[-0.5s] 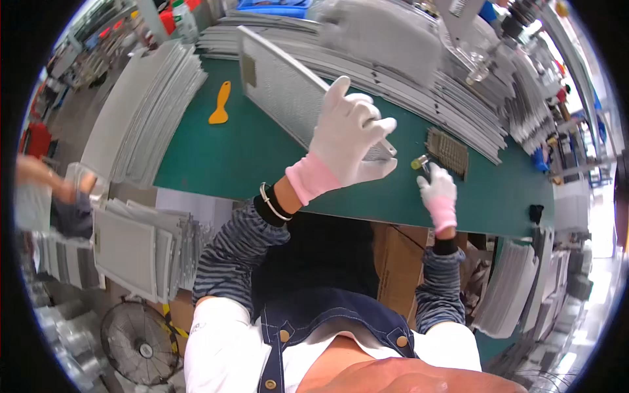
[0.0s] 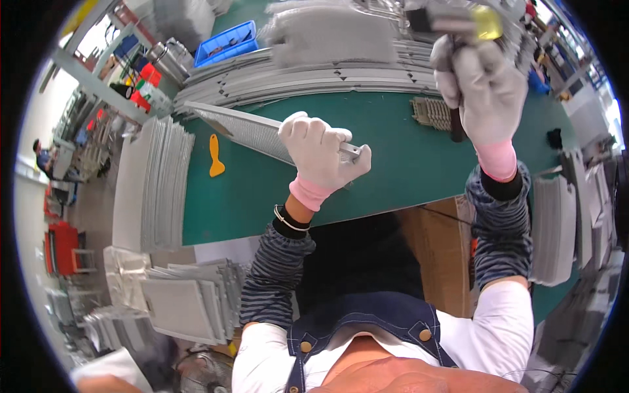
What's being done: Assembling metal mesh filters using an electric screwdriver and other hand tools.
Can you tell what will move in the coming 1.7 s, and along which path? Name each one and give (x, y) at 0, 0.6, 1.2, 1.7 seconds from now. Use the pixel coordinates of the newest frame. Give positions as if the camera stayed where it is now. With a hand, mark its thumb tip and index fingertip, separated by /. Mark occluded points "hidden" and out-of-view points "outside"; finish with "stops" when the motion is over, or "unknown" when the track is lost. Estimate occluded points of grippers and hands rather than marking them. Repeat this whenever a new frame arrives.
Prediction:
small hammer with black handle: (455, 61) (391, 85) (427, 162) (427, 162)
left hand: (362, 147)/(344, 141) (359, 146)/(340, 139) (352, 158)/(339, 150) (359, 151)/(348, 137)
right hand: (430, 72)/(414, 65) (396, 116)/(388, 112) (437, 67)/(439, 55) unknown

